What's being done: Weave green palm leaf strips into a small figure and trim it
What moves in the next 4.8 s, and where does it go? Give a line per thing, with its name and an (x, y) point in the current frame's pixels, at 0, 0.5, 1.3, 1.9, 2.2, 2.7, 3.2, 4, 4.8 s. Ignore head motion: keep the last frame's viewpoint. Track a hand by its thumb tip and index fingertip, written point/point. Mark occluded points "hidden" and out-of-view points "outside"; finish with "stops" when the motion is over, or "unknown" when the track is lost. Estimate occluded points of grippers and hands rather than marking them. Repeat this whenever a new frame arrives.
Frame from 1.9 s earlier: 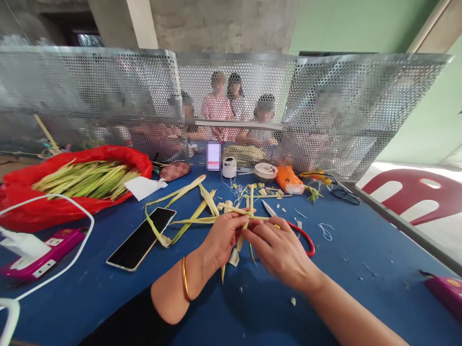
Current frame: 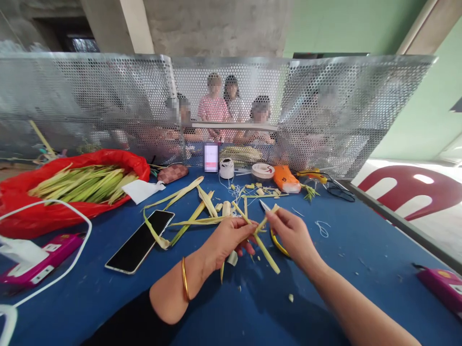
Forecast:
woven palm leaf figure: (256, 233) (256, 245) (253, 225) (254, 226) (254, 225) (256, 227) (251, 226) (253, 223) (246, 218)
left hand: (262, 224)/(262, 231) (262, 237)/(263, 252) (255, 224)/(260, 221) (258, 225)/(259, 221) (257, 223)/(261, 219) (260, 226)/(261, 222) (255, 225)/(256, 219) (258, 227)/(254, 220) (250, 217)/(246, 213)
right hand: (265, 212)/(268, 225) (263, 225)/(263, 230) (257, 232)/(252, 234) (251, 243)/(245, 241) (258, 226)/(258, 234) (255, 223)/(261, 230) (261, 227)/(254, 230) (257, 225)/(259, 232) (257, 226)/(250, 225)

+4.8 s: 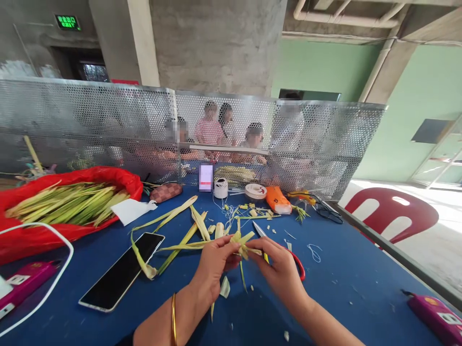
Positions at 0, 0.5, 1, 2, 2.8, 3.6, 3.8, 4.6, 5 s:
woven palm leaf figure: (240, 242) (247, 245) (246, 247) (249, 252) (251, 251) (250, 249) (251, 252) (253, 256) (259, 268)
left hand: (244, 241)/(240, 237) (255, 247)/(249, 241) (250, 248)/(242, 243) (259, 252)/(247, 250) (258, 253)/(251, 252) (258, 252)/(245, 251) (260, 256)/(247, 253) (257, 254)/(249, 253) (265, 272)/(263, 277)
right hand: (251, 251)/(245, 251) (258, 236)/(258, 243) (252, 247)/(254, 250) (254, 248)/(256, 256) (254, 248)/(256, 254) (254, 248)/(253, 248) (257, 246)/(259, 248) (256, 245)/(257, 243) (254, 248)/(257, 254)

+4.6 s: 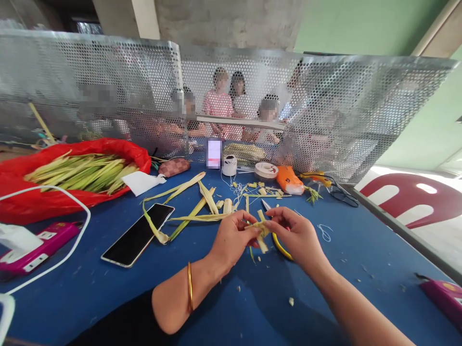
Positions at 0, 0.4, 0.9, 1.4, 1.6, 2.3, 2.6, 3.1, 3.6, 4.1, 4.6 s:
woven palm leaf figure: (262, 230) (268, 241) (265, 252) (257, 243) (262, 242) (250, 221) (247, 220) (251, 218) (253, 223) (249, 220) (251, 225)
left hand: (267, 228)/(258, 227) (273, 246)/(271, 250) (275, 236)/(279, 258) (260, 227)/(270, 242) (265, 232)/(272, 245) (247, 211)/(257, 212) (242, 208)/(254, 211) (261, 217)/(260, 212) (266, 226)/(258, 224) (254, 211)/(258, 219) (256, 224)/(256, 216)
right hand: (265, 220)/(266, 219) (263, 223)/(266, 229) (258, 228)/(260, 233) (260, 222)/(264, 231) (263, 217)/(267, 227) (248, 230)/(251, 245) (247, 238)/(257, 254) (247, 235)/(250, 249) (259, 219)/(265, 229) (261, 221)/(262, 229) (255, 234)/(264, 248)

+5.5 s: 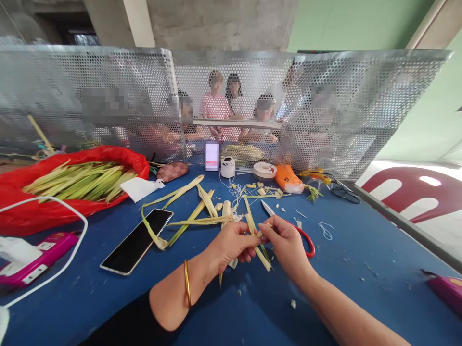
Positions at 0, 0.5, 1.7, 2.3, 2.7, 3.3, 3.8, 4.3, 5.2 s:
woven palm leaf figure: (258, 239) (259, 239) (270, 260) (253, 221) (250, 221) (260, 239) (263, 244) (268, 260) (263, 247)
left hand: (262, 240)/(261, 242) (267, 240)/(260, 245) (286, 256)/(272, 272) (256, 221)/(257, 217) (251, 217)/(253, 216) (268, 237)/(267, 238) (270, 241)/(273, 251) (268, 258)/(277, 261) (272, 241)/(275, 249)
right hand: (258, 222)/(264, 233) (263, 218)/(268, 230) (261, 227)/(261, 235) (256, 230)/(266, 251) (253, 234)/(262, 254) (262, 221)/(266, 232) (261, 225)/(256, 222) (263, 230)/(259, 239) (260, 222)/(263, 236)

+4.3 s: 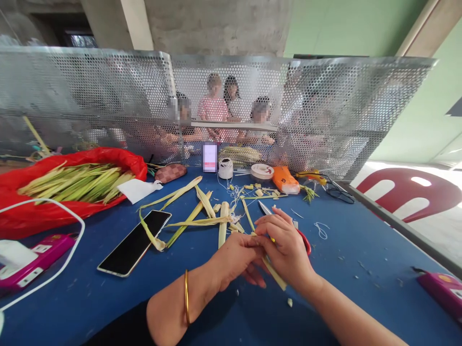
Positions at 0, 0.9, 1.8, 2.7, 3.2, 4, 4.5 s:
woven palm leaf figure: (266, 259) (260, 247) (249, 229) (247, 223) (247, 225) (261, 240) (257, 234)
left hand: (265, 258)/(275, 261) (270, 242)/(273, 250) (256, 221)/(252, 223) (254, 224)/(252, 218) (255, 223)/(253, 219) (268, 237)/(265, 243) (258, 222)/(267, 234)
right hand: (260, 230)/(257, 240) (257, 223)/(261, 237) (258, 229)/(259, 243) (246, 237)/(251, 257) (259, 221)/(261, 230) (260, 220)/(262, 232) (277, 203)/(271, 208)

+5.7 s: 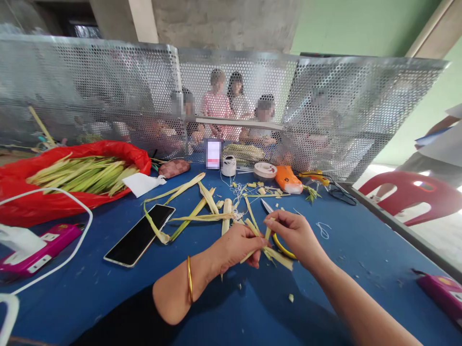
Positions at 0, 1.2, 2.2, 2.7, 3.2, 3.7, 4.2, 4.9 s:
woven palm leaf figure: (264, 245) (277, 230) (267, 222) (267, 227) (269, 223) (265, 227) (262, 231) (254, 217)
left hand: (276, 241)/(270, 253) (264, 219)/(268, 228) (263, 235)/(257, 244) (266, 218)/(274, 240) (276, 227)/(273, 239) (272, 230)/(270, 234) (274, 237)/(266, 241) (264, 224)/(259, 224)
right hand: (265, 219)/(266, 225) (280, 208)/(280, 215) (260, 222)/(265, 232) (268, 220)/(270, 227) (266, 221)/(270, 227) (264, 218)/(259, 220) (260, 220)/(258, 223) (256, 228)/(261, 235)

